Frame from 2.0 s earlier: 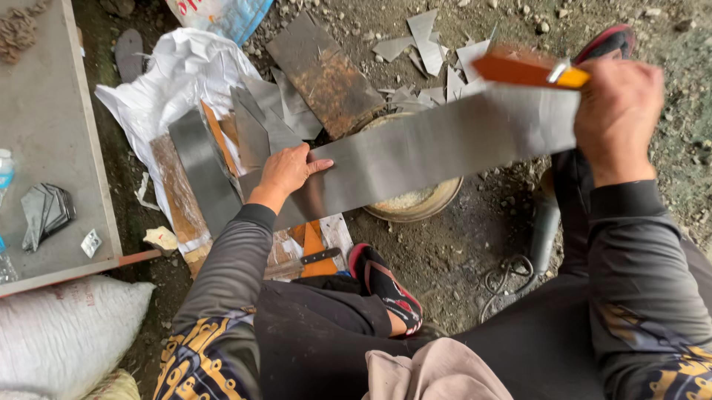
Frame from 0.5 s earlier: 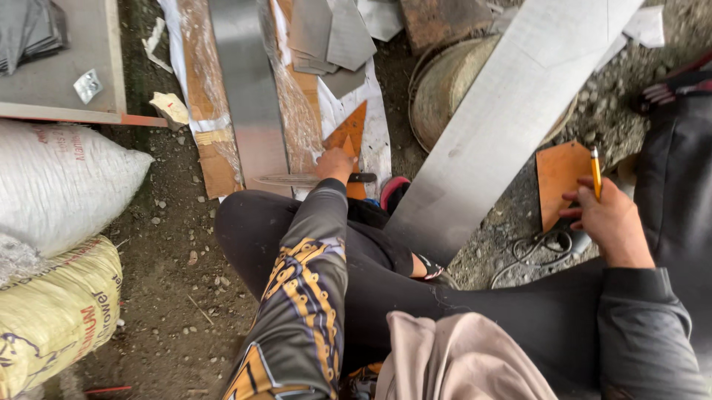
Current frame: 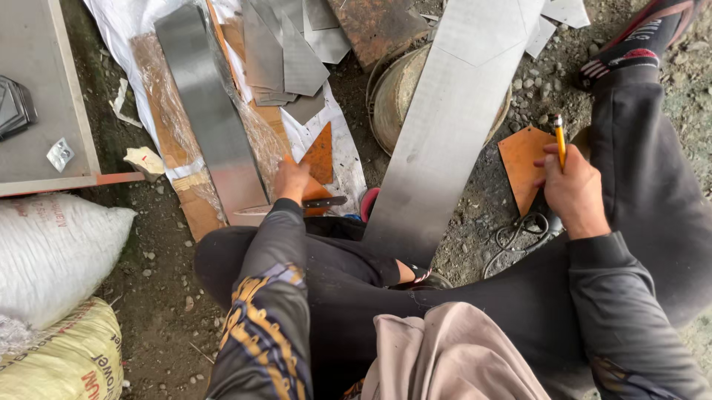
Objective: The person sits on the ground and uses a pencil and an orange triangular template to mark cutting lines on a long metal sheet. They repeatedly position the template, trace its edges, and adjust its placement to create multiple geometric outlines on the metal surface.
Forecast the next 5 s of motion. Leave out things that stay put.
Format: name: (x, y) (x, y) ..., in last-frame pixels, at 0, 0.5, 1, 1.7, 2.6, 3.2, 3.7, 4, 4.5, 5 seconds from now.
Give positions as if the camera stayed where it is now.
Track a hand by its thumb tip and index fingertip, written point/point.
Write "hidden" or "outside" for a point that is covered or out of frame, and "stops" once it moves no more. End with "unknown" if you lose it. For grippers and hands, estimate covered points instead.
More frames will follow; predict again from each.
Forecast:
long silver metal sheet: (451, 117) (451, 117) (465, 67) (457, 86) (454, 87) (454, 88) (456, 92) stops
yellow pencil: (561, 144) (429, 197) (509, 162) (450, 175) (452, 169) stops
orange kite-shaped template: (308, 189) (394, 195) (468, 157) (433, 172) (436, 168) stops
left hand: (307, 161)/(284, 164) (392, 151)/(365, 141) (410, 177)/(403, 174) (416, 199)/(411, 200) (414, 204)/(411, 175) stops
right hand: (550, 155)/(548, 149) (416, 212)/(422, 199) (492, 172)/(490, 170) (439, 197)/(456, 166) (439, 189)/(453, 158) stops

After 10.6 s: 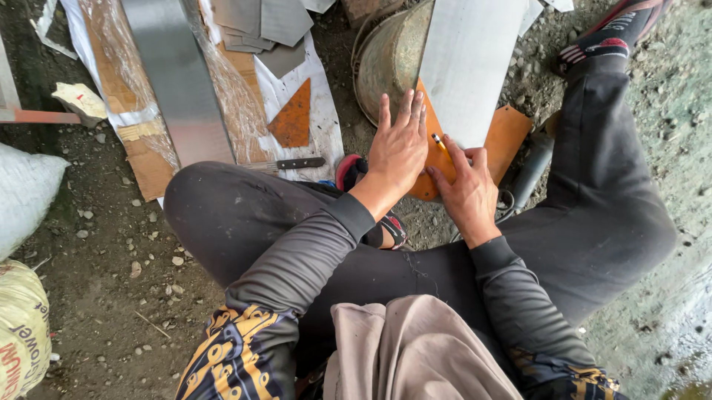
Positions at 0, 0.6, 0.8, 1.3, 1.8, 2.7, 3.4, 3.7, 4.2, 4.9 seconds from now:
long silver metal sheet: (467, 67) (470, 49) (470, 36) (470, 33) (465, 41) (458, 74) (456, 83) stops
yellow pencil: (442, 146) (491, 100) (456, 90) (450, 92) (452, 95) (488, 215) (462, 224) (429, 238) stops
left hand: (420, 147)/(420, 104) (411, 139)/(413, 110) (413, 141)/(411, 118) (414, 142)/(411, 124) (412, 143)/(410, 124) (408, 146)/(405, 124) (412, 143)/(407, 124) (411, 143)/(407, 123) (412, 143)/(406, 126) (416, 142)/(406, 129)
right hand: (432, 173)/(448, 139) (482, 81)/(467, 84) (439, 79)/(442, 79) (430, 85)/(436, 82) (436, 86)/(437, 84) (470, 204)/(474, 202) (448, 209)/(456, 205) (417, 231)/(422, 225) (419, 230)/(424, 224) (419, 225)/(423, 222)

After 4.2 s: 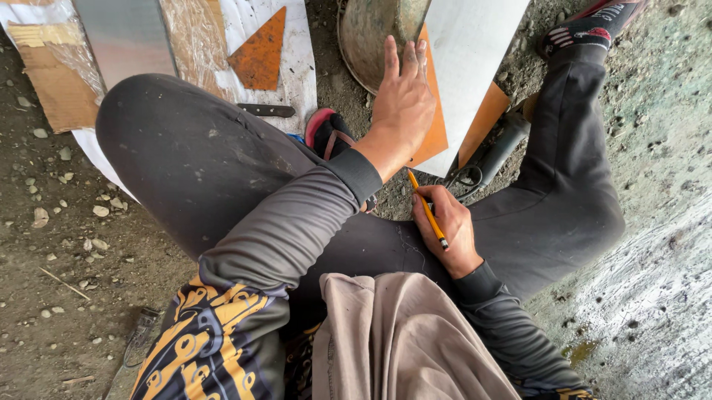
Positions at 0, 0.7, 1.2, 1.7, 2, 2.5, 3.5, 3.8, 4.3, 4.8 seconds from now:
long silver metal sheet: (469, 44) (472, 46) (473, 44) (470, 32) (474, 19) outside (457, 6) (458, 10) (482, 20) (476, 23)
yellow pencil: (428, 209) (428, 206) (423, 204) (469, 156) (457, 150) (458, 148) (471, 138) (469, 125) stops
orange kite-shaped template: (432, 114) (432, 115) (434, 113) (425, 106) (413, 107) (406, 107) (444, 77) (442, 76) (459, 78) (458, 76)
left hand: (412, 106)/(407, 87) (416, 106)/(406, 90) (415, 109)/(407, 90) (416, 129)/(399, 61) (401, 125)/(380, 104) (395, 116)/(372, 107) (417, 114)/(422, 60) (424, 155)/(425, 68) (434, 151)/(451, 74) (434, 150)/(449, 74)
right hand: (414, 200)/(419, 194) (414, 195)/(419, 192) (401, 177)/(401, 170) (448, 158)/(446, 159) (441, 156)/(447, 162) (445, 152)/(443, 149) (457, 131)/(444, 138) (447, 123)/(445, 131) (453, 125)/(451, 130) (457, 123)/(454, 129)

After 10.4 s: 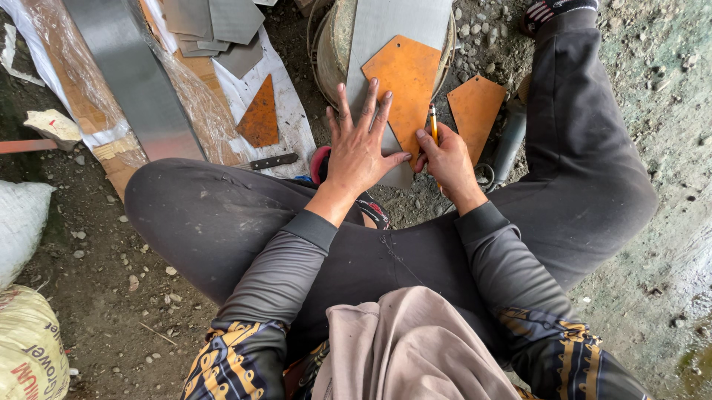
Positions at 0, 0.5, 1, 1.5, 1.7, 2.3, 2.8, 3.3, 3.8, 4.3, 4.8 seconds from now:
yellow pencil: (434, 126) (433, 126) (434, 125) (433, 124) (434, 124) (434, 125) (433, 124) (431, 126) (464, 172) (414, 205) (410, 206)
right hand: (418, 132)/(418, 139) (418, 132)/(417, 139) (418, 132)/(417, 138) (419, 130)/(419, 140) (419, 131)/(419, 140) (420, 129)/(419, 140) (418, 131)/(418, 139) (417, 131)/(416, 141) (460, 160)/(453, 166) (406, 206)/(404, 192) (400, 207)/(400, 200)

